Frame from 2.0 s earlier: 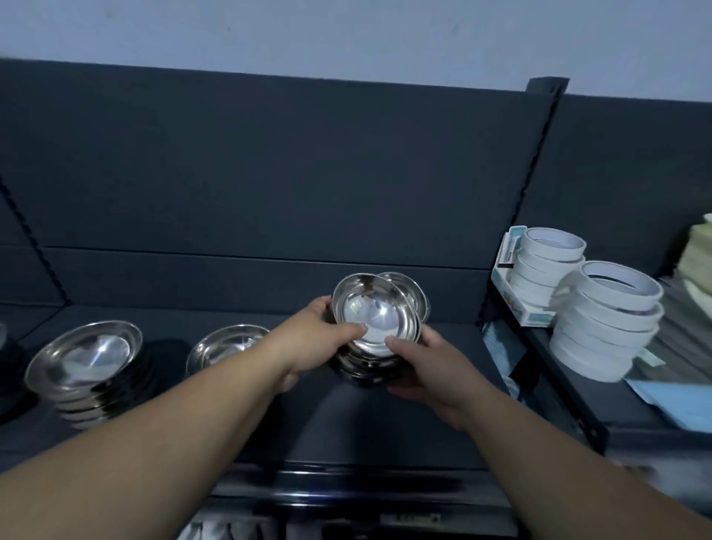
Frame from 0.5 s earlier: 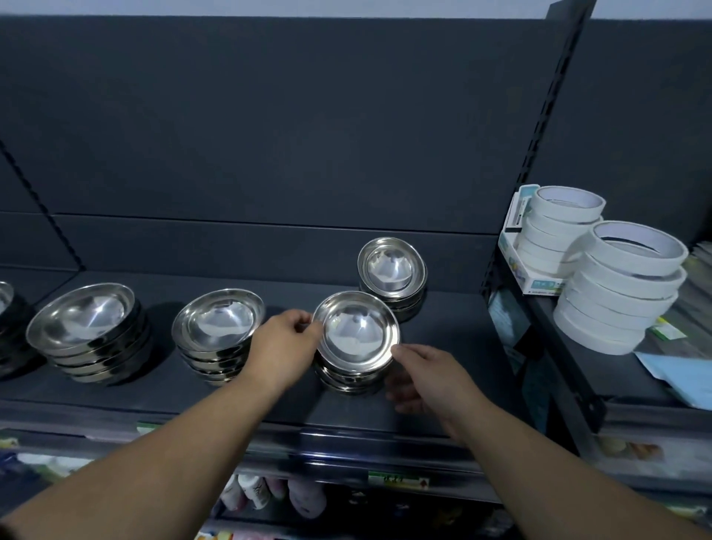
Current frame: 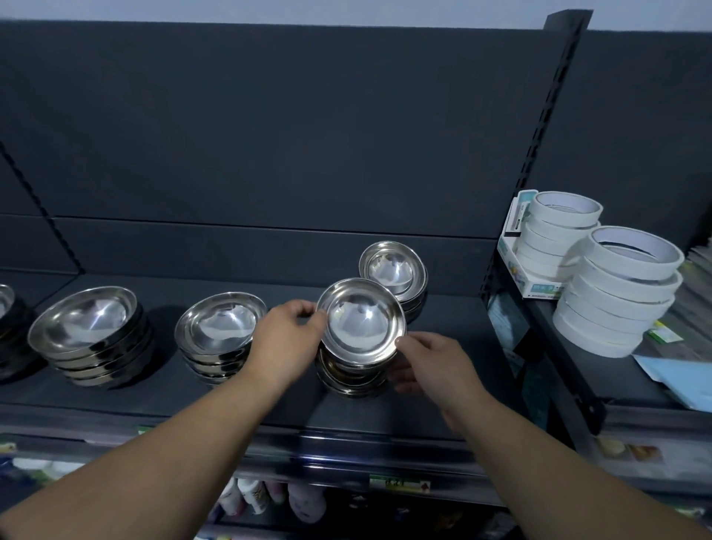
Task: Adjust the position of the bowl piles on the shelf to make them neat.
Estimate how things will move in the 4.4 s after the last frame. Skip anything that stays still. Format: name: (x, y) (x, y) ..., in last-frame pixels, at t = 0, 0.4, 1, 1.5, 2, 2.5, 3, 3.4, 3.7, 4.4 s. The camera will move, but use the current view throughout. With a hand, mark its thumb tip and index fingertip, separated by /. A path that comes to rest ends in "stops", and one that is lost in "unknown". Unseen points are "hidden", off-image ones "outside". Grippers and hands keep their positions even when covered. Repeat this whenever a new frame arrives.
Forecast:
stack of steel bowls: (358, 334) (356, 335) (351, 327) (368, 327) (375, 329) (362, 336) (359, 344) stops
left hand: (323, 307)/(324, 314) (324, 304)/(325, 313) (310, 295)/(322, 308) (321, 334)/(312, 333) (320, 345)/(316, 349) (306, 326)/(316, 347) (312, 322)/(318, 318) (320, 325)/(324, 317) (330, 328)/(327, 305) (345, 358)/(320, 315)
right hand: (396, 342)/(386, 344) (388, 349)/(375, 358) (379, 324)/(372, 332) (404, 333)/(390, 336) (412, 333)/(400, 337) (398, 335)/(391, 350) (382, 335)/(387, 333) (374, 341)/(382, 319) (386, 327)/(395, 304) (368, 375)/(390, 316)

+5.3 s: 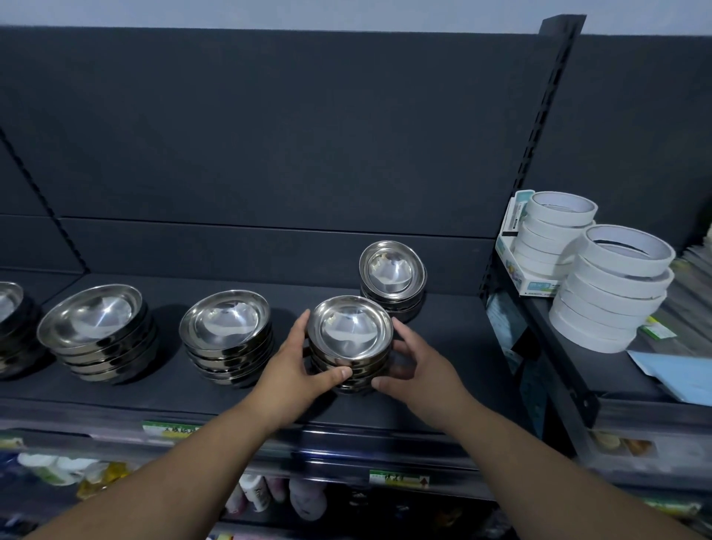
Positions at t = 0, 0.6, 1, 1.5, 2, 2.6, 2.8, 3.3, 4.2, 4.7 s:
stack of steel bowls: (393, 278) (393, 278) (393, 278) (393, 278) (392, 273) (390, 274) (391, 275) (398, 272) (474, 316) (468, 344)
left hand: (349, 374)/(312, 307) (351, 367)/(315, 309) (351, 370)/(315, 312) (352, 283)/(330, 250) (376, 265)/(353, 251) (378, 278)/(377, 279) (380, 279)/(378, 284) (388, 271)/(391, 276) (464, 313)/(448, 305) (442, 330)/(429, 335)
right hand: (377, 386)/(390, 317) (380, 377)/(391, 316) (381, 380)/(393, 319) (419, 328)/(431, 308) (406, 294)/(428, 291) (394, 287)/(404, 286) (396, 286)/(407, 288) (406, 283)/(417, 286) (476, 328)/(474, 323) (468, 356)/(470, 353)

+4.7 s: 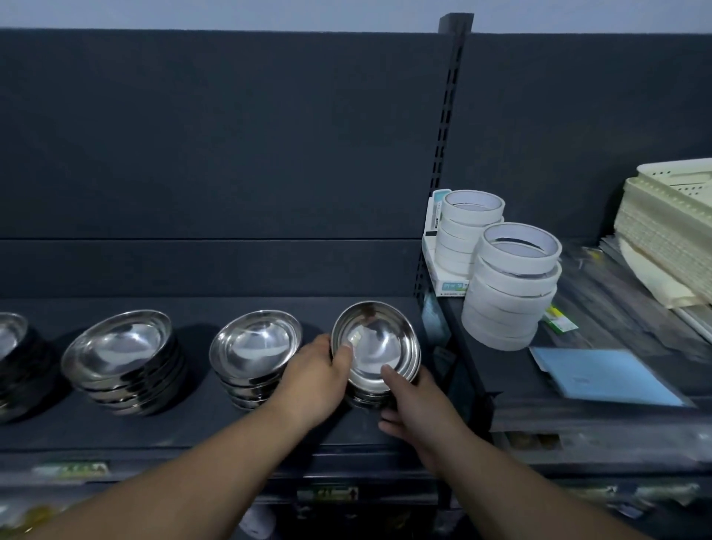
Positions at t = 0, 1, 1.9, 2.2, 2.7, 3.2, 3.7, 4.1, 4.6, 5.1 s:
left hand: (349, 340)/(343, 344) (332, 315)/(345, 310) (350, 366)/(322, 332) (349, 360)/(324, 329) (346, 355)/(324, 323) (349, 355)/(324, 328) (342, 357)/(326, 332) (353, 361)/(328, 325) (377, 389)/(334, 325) (366, 378)/(330, 344)
right hand: (380, 363)/(388, 359) (407, 352)/(415, 339) (407, 363)/(400, 344) (408, 360)/(403, 345) (409, 356)/(403, 347) (415, 345)/(405, 336) (415, 350)/(409, 339) (415, 344)/(421, 328) (406, 350)/(420, 324) (412, 351)/(420, 331)

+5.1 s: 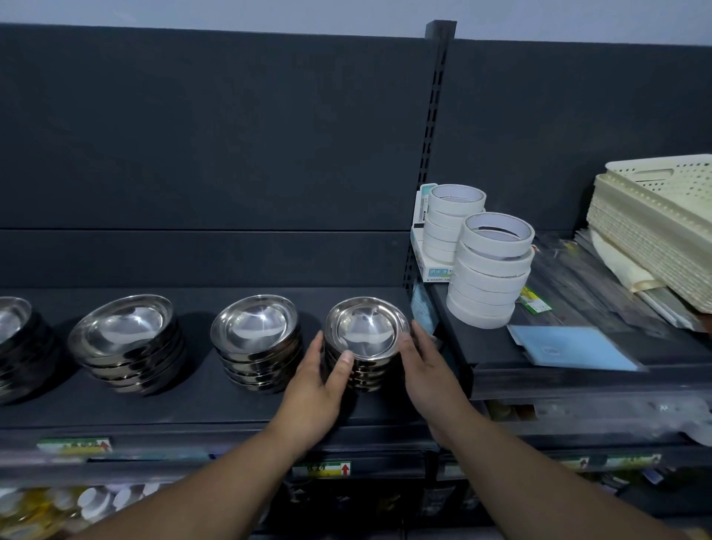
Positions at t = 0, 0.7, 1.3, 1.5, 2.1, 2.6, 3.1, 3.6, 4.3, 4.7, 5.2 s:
stack of steel bowls: (257, 342) (257, 342) (257, 342) (257, 342) (250, 338) (256, 332) (257, 334) (261, 332) (271, 333) stops
left hand: (359, 351)/(325, 325) (365, 395)/(321, 343) (324, 419)/(318, 408) (264, 400)/(238, 394) (250, 391)/(224, 327) (251, 381)/(229, 315) (255, 376)/(223, 316) (253, 373)/(225, 324) (200, 422)/(196, 390) (9, 405)/outside outside
right hand: (401, 328)/(409, 312) (378, 364)/(396, 339) (360, 405)/(367, 396) (308, 419)/(320, 386) (256, 407)/(293, 331) (258, 403)/(294, 336) (257, 400)/(293, 338) (268, 367)/(299, 323) (241, 414)/(256, 397) (116, 421)/(184, 358) (79, 394)/(172, 345)

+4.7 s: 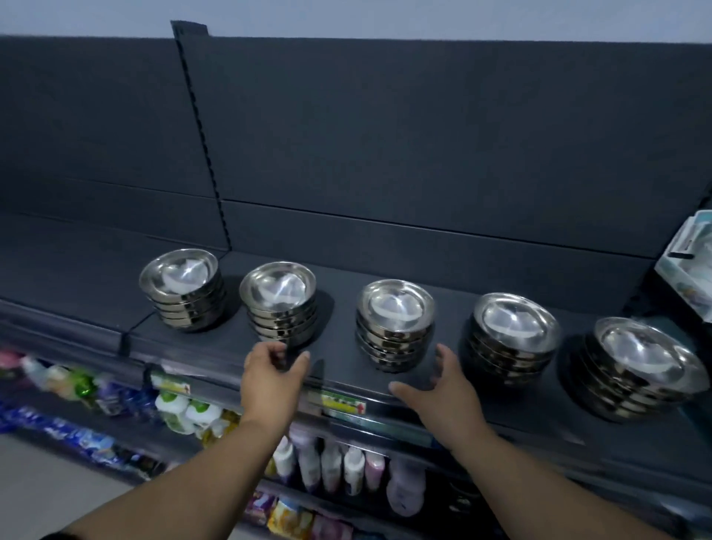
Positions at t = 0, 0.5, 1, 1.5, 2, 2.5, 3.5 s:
stack of steel bowls: (185, 288) (185, 288) (185, 288) (185, 288) (185, 288) (199, 289) (201, 281)
left hand: (307, 352)/(288, 351) (284, 345)/(253, 294) (285, 338)/(264, 292) (275, 346)/(236, 302) (174, 326)/(148, 317) (166, 319)/(162, 268) (169, 318)/(168, 287)
right hand: (391, 389)/(431, 345) (348, 356)/(424, 330) (360, 350)/(427, 336) (364, 361)/(395, 364) (286, 354)/(304, 343) (174, 328)/(218, 280) (196, 324)/(232, 294)

